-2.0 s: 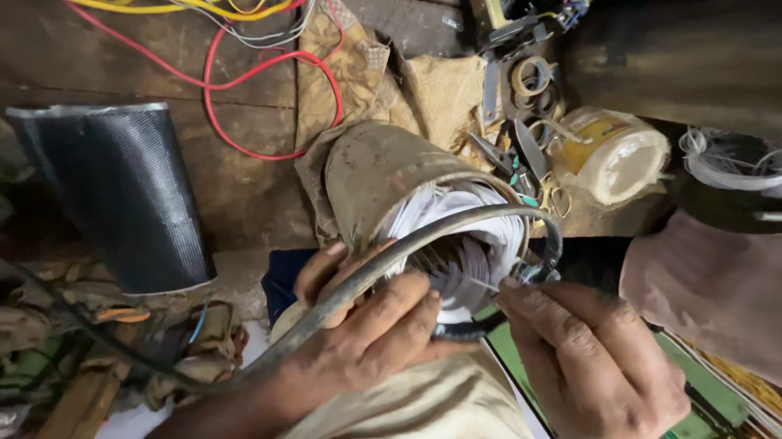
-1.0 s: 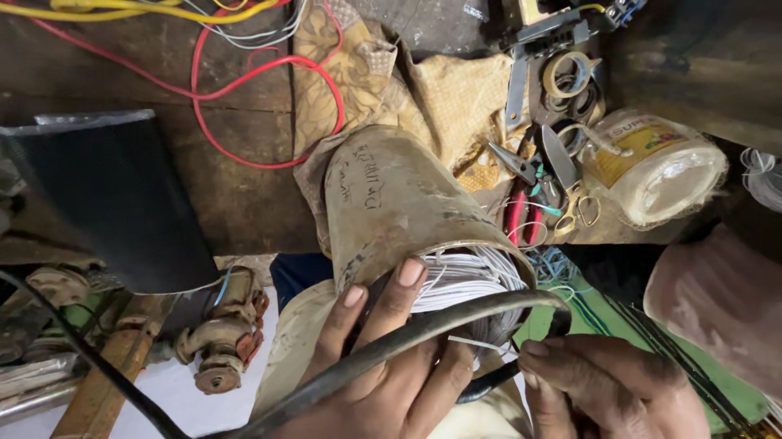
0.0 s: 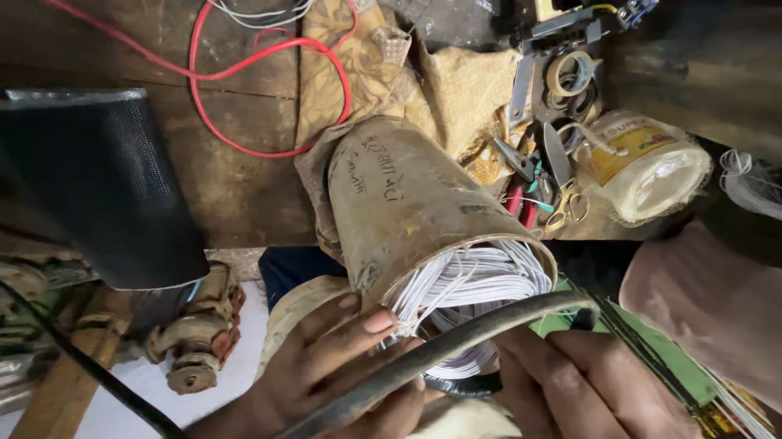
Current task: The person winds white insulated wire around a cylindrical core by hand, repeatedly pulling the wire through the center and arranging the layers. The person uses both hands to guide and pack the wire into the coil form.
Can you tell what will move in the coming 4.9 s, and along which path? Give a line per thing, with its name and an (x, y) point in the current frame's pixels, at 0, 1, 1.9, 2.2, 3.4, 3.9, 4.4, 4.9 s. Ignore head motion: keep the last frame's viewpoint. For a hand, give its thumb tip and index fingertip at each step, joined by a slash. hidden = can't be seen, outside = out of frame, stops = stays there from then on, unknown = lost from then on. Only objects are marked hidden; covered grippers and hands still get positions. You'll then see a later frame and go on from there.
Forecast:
left hand: (424, 382)/(423, 370) (431, 381)/(424, 353) (424, 359)/(415, 367) (431, 378)/(425, 363) (433, 349)/(420, 330) (431, 348)/(423, 325) (422, 345)/(423, 324) (414, 354)/(419, 339)
right hand: (520, 367)/(525, 341) (517, 365)/(502, 317) (520, 329)/(469, 280) (503, 304)/(475, 271) (462, 246)/(470, 243) (469, 250)/(467, 246) (464, 255)/(471, 253) (464, 273)/(462, 265)

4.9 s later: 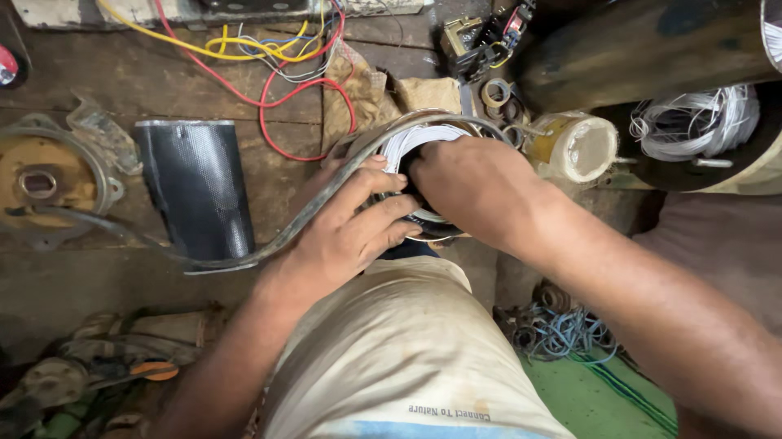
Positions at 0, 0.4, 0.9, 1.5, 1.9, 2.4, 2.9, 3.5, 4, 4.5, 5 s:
short white insulation strip: hidden hidden hidden hidden hidden (466, 293) (317, 391) (364, 357) (417, 304) (402, 212) hidden
left hand: (412, 235)/(410, 205) (414, 235)/(413, 203) (415, 236)/(412, 203) (416, 232)/(411, 204) (411, 235)/(411, 204) (475, 314)/(455, 287) (355, 372)/(356, 383) (374, 389)/(381, 387) (419, 329)/(408, 335) (412, 229)/(402, 202) (398, 164)/(410, 124)
right hand: (441, 188)/(440, 189) (438, 190)/(443, 193) (444, 188)/(447, 192) (446, 186)/(450, 193) (469, 183)/(454, 176) (489, 297)/(492, 287) (503, 181)/(514, 162) (453, 110)/(469, 97) (468, 97)/(481, 81) (475, 94)/(483, 84) (474, 93)/(474, 82)

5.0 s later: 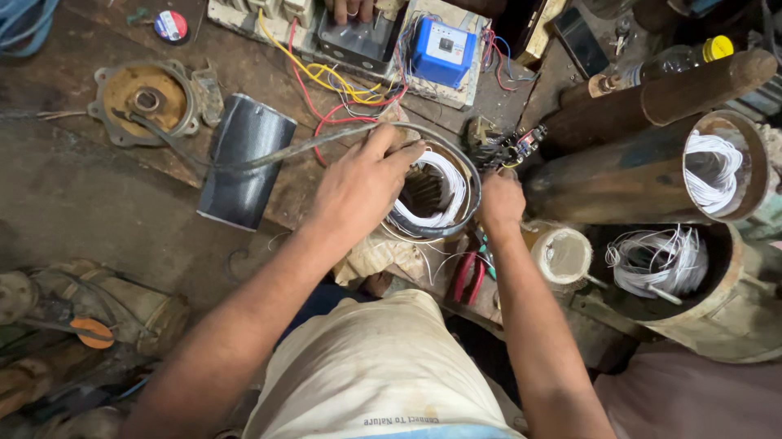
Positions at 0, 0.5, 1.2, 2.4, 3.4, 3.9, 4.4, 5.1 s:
short white insulation strip: hidden hidden hidden hidden hidden (365, 249) (430, 298) (536, 273)
flat grey metal blade: hidden (549, 262) (501, 267) (446, 259) hidden hidden (503, 191) (503, 191)
left hand: (401, 174)/(421, 148) (426, 165)/(413, 129) (457, 149)/(433, 152) (453, 151)/(433, 148) (429, 148)/(415, 133) (364, 255)/(377, 267) (424, 303)/(428, 291) (389, 242)/(386, 241)
right hand: (481, 169)/(484, 163) (533, 263)/(530, 250) (456, 254)/(460, 241) (458, 267)/(446, 251) (450, 269)/(441, 245) (500, 223)/(489, 199) (437, 307)/(443, 296) (551, 280)/(556, 268)

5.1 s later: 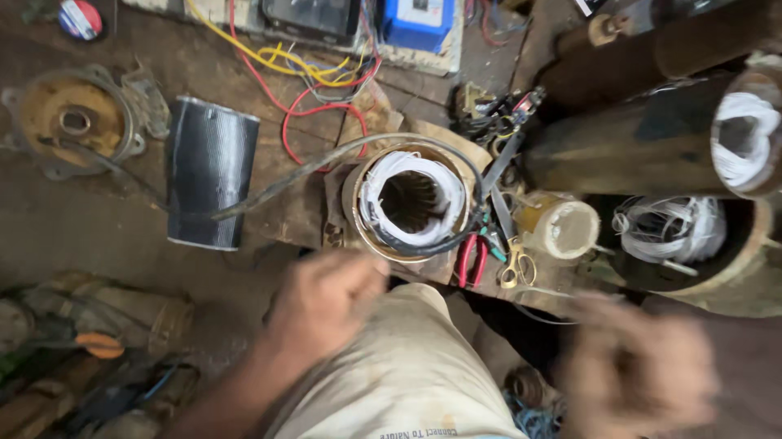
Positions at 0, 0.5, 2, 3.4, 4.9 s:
short white insulation strip: (550, 293) (434, 220) hidden hidden hidden
left hand: (383, 272)/(380, 269) (419, 294)/(397, 235) (412, 297)/(395, 237) (406, 288)/(371, 223) (400, 320)/(413, 300)
right hand: (567, 299)/(572, 287) (462, 235)/(457, 214) (473, 281)/(448, 253) (471, 232)/(447, 210) (446, 322)/(443, 304)

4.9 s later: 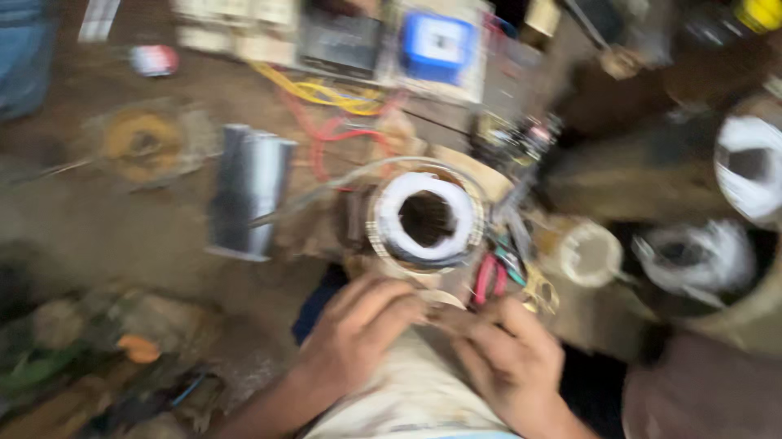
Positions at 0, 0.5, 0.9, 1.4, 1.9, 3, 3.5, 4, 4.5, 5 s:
left hand: (408, 328)/(421, 309) (432, 335)/(418, 332) (420, 327)/(413, 322) (408, 293)/(400, 258) (389, 287)/(395, 268) (394, 285)/(396, 265) (398, 282)/(395, 263) (397, 283)/(400, 264) (381, 290)/(399, 266) (400, 298)/(417, 275)
right hand: (454, 335)/(450, 315) (472, 321)/(463, 304) (482, 307)/(473, 291) (452, 245)/(447, 221) (459, 272)/(433, 236) (455, 277)/(431, 246) (466, 289)/(445, 270) (449, 259)/(450, 261) (434, 240)/(431, 236) (431, 237)/(430, 238)

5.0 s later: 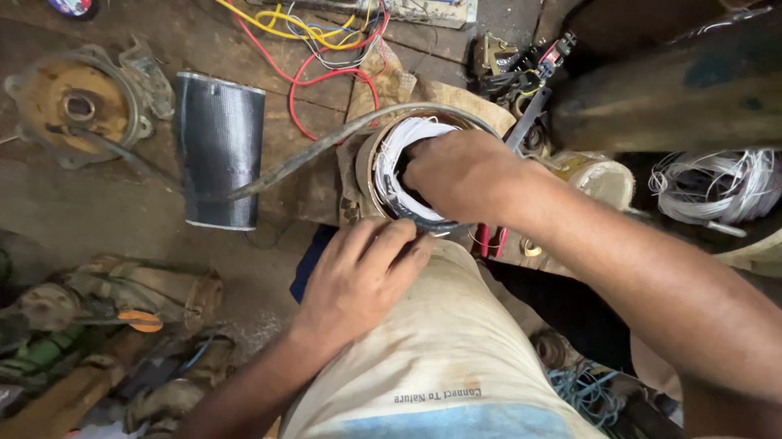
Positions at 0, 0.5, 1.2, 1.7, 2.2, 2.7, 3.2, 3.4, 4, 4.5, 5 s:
thin white wire length: hidden hidden hidden hidden hidden (420, 219) (438, 222) (442, 244) (429, 257) (457, 240) (471, 231)
left hand: (409, 265)/(427, 238) (414, 255)/(423, 236) (397, 251)/(412, 241) (422, 245)/(420, 237) (423, 236)/(424, 224) (400, 293)/(397, 279) (425, 316)/(421, 305) (447, 249)/(427, 242) (400, 265)/(411, 240) (401, 237)/(397, 228) (394, 235)/(394, 224)
right hand: (434, 191)/(433, 191) (434, 180)/(423, 178) (419, 176)/(398, 166) (425, 189)/(415, 174) (428, 186)/(414, 170) (477, 301)/(477, 268) (476, 316)/(465, 314) (461, 321)/(459, 319) (406, 375)/(382, 377) (538, 279)/(534, 267) (549, 229)/(554, 225)

